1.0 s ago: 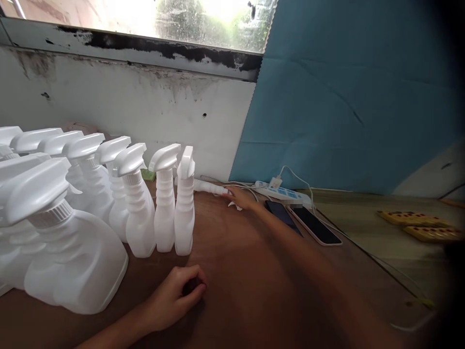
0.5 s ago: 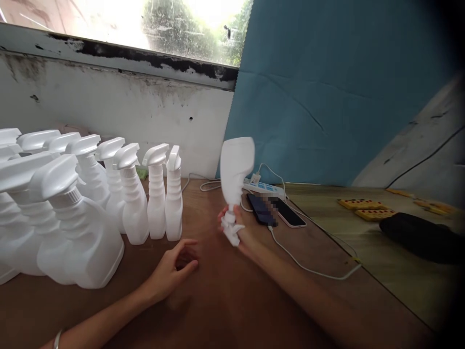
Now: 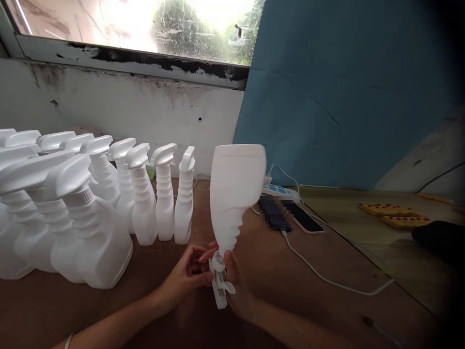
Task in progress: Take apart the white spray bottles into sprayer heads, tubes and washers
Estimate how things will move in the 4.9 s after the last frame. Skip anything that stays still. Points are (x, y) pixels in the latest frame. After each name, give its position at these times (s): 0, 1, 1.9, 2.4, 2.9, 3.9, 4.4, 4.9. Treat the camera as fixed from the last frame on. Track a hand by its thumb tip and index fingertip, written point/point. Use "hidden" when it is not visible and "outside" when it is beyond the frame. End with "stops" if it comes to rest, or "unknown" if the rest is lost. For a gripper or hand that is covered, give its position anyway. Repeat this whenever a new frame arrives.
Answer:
white spray bottle body: (235, 192) (301, 264) (271, 262) (248, 251) (246, 255) (237, 244) (235, 245) (233, 245)
white trigger sprayer head: (219, 281) (190, 281) (183, 271) (171, 274) (167, 279) (163, 273) stops
left hand: (214, 274)/(209, 255) (205, 258)/(201, 253) (203, 255)/(197, 246) (192, 257)/(184, 254) (187, 255)/(182, 262) (181, 248)/(174, 257) stops
right hand: (229, 246)/(210, 253) (211, 263)/(204, 255) (218, 276)/(217, 243) (267, 253)/(286, 231) (265, 257)/(272, 236) (270, 253)/(270, 243) (268, 252)/(273, 254) (274, 255)/(272, 237)

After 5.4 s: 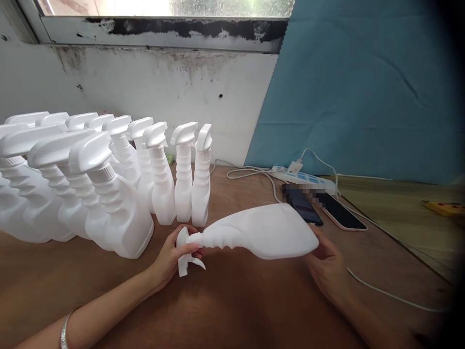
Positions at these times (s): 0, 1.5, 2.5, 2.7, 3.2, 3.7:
white spray bottle body: (263, 232) (261, 248) (264, 238) (265, 240) (263, 252) (268, 253)
left hand: (201, 244)/(197, 235) (200, 236)/(197, 243) (206, 250)/(201, 238) (208, 253)/(202, 240) (208, 252)/(204, 242) (208, 258)/(204, 245)
right hand: (294, 248)/(302, 224) (295, 257)/(296, 233) (302, 246)/(304, 240) (300, 242)/(300, 233) (295, 238)/(286, 244) (296, 236)/(290, 252)

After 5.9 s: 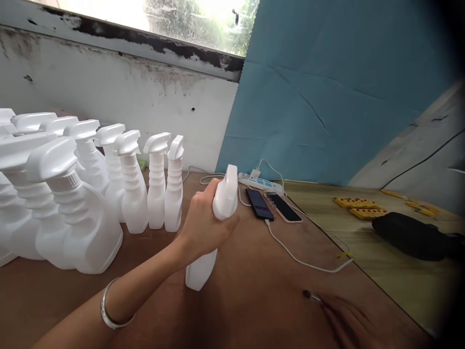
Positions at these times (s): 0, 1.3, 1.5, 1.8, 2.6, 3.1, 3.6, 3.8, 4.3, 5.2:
white spray bottle body: (204, 257) (194, 200) (193, 198) (193, 199) (193, 201) (219, 231) (202, 259) (201, 258) (204, 259) (203, 276)
white trigger sprayer head: (227, 193) (204, 151) (200, 150) (203, 152) (202, 153) (253, 179) (218, 198) (213, 189) (223, 196) (218, 210)
left hand: (234, 212)/(233, 199) (195, 281)/(195, 242) (195, 288)/(204, 248) (186, 279)/(200, 247) (186, 283)/(201, 247) (185, 289)/(198, 241) (198, 317)/(201, 236) (197, 307)/(200, 236) (198, 307)/(203, 240) (196, 316)/(208, 250)

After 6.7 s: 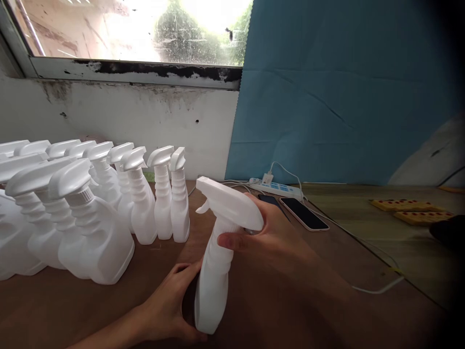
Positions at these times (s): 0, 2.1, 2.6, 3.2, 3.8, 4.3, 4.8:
white spray bottle body: (213, 286) (214, 283) (222, 297) (237, 218) (203, 174) (202, 182) (198, 183)
white trigger sprayer head: (230, 206) hidden (274, 257) (291, 183) (213, 166) (209, 177) (230, 175)
thin translucent dip tube: hidden hidden hidden (335, 255) (233, 202) (236, 216) (240, 235)
left hand: (204, 344)/(215, 274) outside/(216, 278) (200, 348)/(205, 257) (202, 322)/(208, 261) (199, 326)/(211, 275) (201, 321)/(210, 273) (197, 309)/(207, 267)

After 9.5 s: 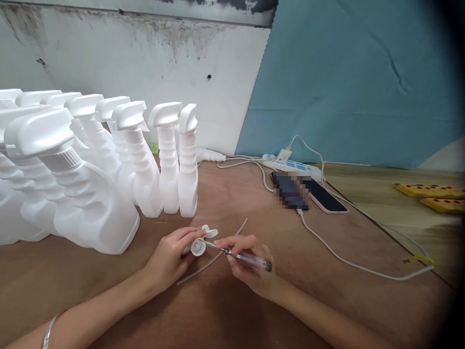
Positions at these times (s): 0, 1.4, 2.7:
clear-handled screwdriver: (238, 255) (236, 258) (241, 236)
right hand: (229, 257)/(234, 255) (230, 262)/(231, 256) (236, 237)/(239, 236)

